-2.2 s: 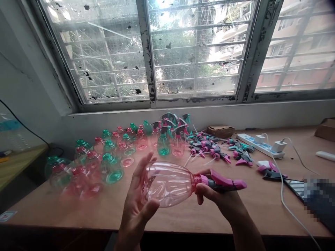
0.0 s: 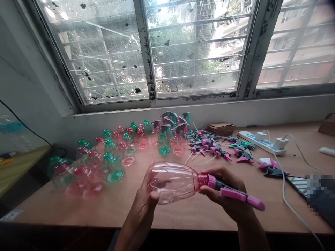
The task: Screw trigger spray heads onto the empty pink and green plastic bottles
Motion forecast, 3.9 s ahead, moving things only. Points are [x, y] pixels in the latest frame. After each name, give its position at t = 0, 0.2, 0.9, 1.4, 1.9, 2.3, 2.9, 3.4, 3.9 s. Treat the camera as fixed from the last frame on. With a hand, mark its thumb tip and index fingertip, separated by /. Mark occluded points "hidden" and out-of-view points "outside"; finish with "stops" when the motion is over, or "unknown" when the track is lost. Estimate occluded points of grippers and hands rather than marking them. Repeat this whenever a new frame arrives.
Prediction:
pink plastic bottle: [173, 183] [173, 185] [171, 183] [172, 185] [172, 180] [172, 174] [176, 175] [177, 173] [177, 169]
pink and grey trigger spray head: [233, 193] [227, 180] [225, 181] [231, 186] [227, 181] [227, 178] [227, 173] [230, 174] [233, 177]
left hand: [151, 189]/[156, 161] [167, 208]/[149, 162] [170, 202]/[148, 158] [172, 202]/[149, 158] [169, 193]/[151, 158] [166, 181]/[154, 155] [177, 192]/[153, 155] [172, 192]/[152, 157] [176, 188]/[152, 156]
right hand: [197, 189]/[203, 177] [199, 182]/[200, 179] [198, 184]/[198, 182] [200, 190]/[201, 184] [198, 181]/[201, 179] [198, 179]/[202, 176] [202, 174]/[201, 175] [205, 174]/[204, 175] [205, 174]/[203, 175]

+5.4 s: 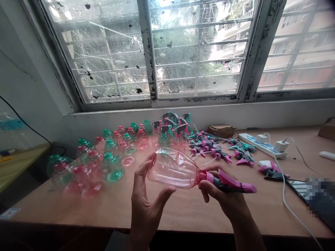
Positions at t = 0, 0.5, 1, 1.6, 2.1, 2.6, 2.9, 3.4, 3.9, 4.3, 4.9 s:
pink plastic bottle: [174, 168] [174, 168] [175, 169] [173, 167] [177, 167] [176, 165] [176, 166] [180, 166] [183, 163] [183, 162] [180, 164]
pink and grey trigger spray head: [230, 183] [228, 185] [231, 184] [224, 179] [232, 178] [232, 182] [231, 178] [236, 177] [236, 175] [236, 173] [233, 178]
left hand: [173, 183]/[154, 159] [173, 179]/[155, 160] [174, 180]/[157, 158] [171, 180]/[156, 160] [174, 181]/[159, 160] [175, 179]/[159, 158] [179, 184]/[157, 156] [181, 185]/[161, 158] [177, 178]/[165, 157] [181, 180]/[164, 155] [178, 177]/[162, 155]
right hand: [199, 178]/[201, 176] [197, 180]/[202, 174] [199, 179]/[201, 175] [196, 178]/[199, 179] [202, 174]/[203, 172] [201, 177]/[204, 173] [202, 175]/[203, 172] [207, 175]/[208, 172] [208, 171]/[207, 171] [209, 171]/[209, 171] [204, 173]/[207, 174]

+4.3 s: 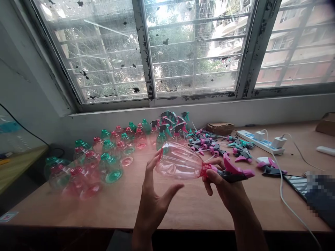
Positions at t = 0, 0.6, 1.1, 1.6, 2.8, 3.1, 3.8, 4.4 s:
pink and grey trigger spray head: [232, 171] [229, 175] [232, 172] [230, 172] [226, 173] [228, 171] [225, 169] [228, 170]
left hand: [178, 179]/[160, 155] [174, 176]/[158, 155] [178, 178]/[161, 155] [175, 180]/[157, 156] [173, 172]/[154, 153] [178, 177]/[157, 155] [175, 175]/[158, 160] [171, 171]/[158, 159]
right hand: [205, 169]/[205, 170] [200, 172]/[203, 172] [203, 169]/[205, 169] [203, 171]/[204, 170] [199, 174]/[202, 171] [204, 170]/[203, 170] stops

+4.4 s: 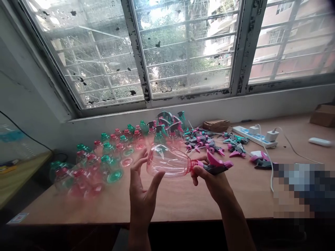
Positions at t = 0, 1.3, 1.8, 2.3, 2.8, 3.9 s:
pink plastic bottle: [169, 161] [163, 164] [166, 169] [169, 164] [166, 163] [162, 164]
pink and grey trigger spray head: [215, 165] [211, 169] [211, 168] [216, 167] [215, 169] [205, 167]
left hand: [163, 169]/[151, 159] [164, 175]/[147, 164] [163, 183]/[149, 166] [162, 173]/[154, 166] [165, 176]/[152, 162] [161, 178]/[146, 162]
right hand: [191, 167]/[193, 165] [186, 169]/[189, 169] [190, 169]/[190, 170] [194, 164]/[194, 165] [190, 166]/[192, 165] [185, 165]/[185, 174]

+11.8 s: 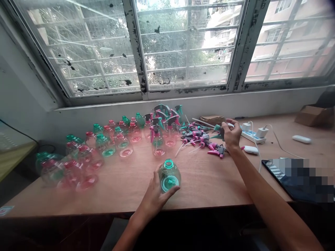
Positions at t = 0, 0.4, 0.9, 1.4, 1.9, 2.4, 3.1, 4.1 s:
green plastic bottle: [170, 177] [156, 172] [169, 178] [173, 180] [178, 175] [176, 179] stops
green and grey trigger spray head: [222, 131] [214, 129] [212, 180] [204, 188] [206, 184] stops
left hand: [177, 185]/[165, 164] [165, 177]/[149, 164] [173, 186]/[164, 165] [173, 186]/[160, 161] [172, 185]/[165, 162] [175, 192]/[170, 166] [176, 195]/[165, 163] [176, 195]/[164, 164]
right hand: [223, 121]/[226, 120] [216, 119]/[216, 116] [209, 167]/[205, 162] [194, 184]/[192, 179] [197, 177]/[196, 178] [195, 184]/[195, 181] stops

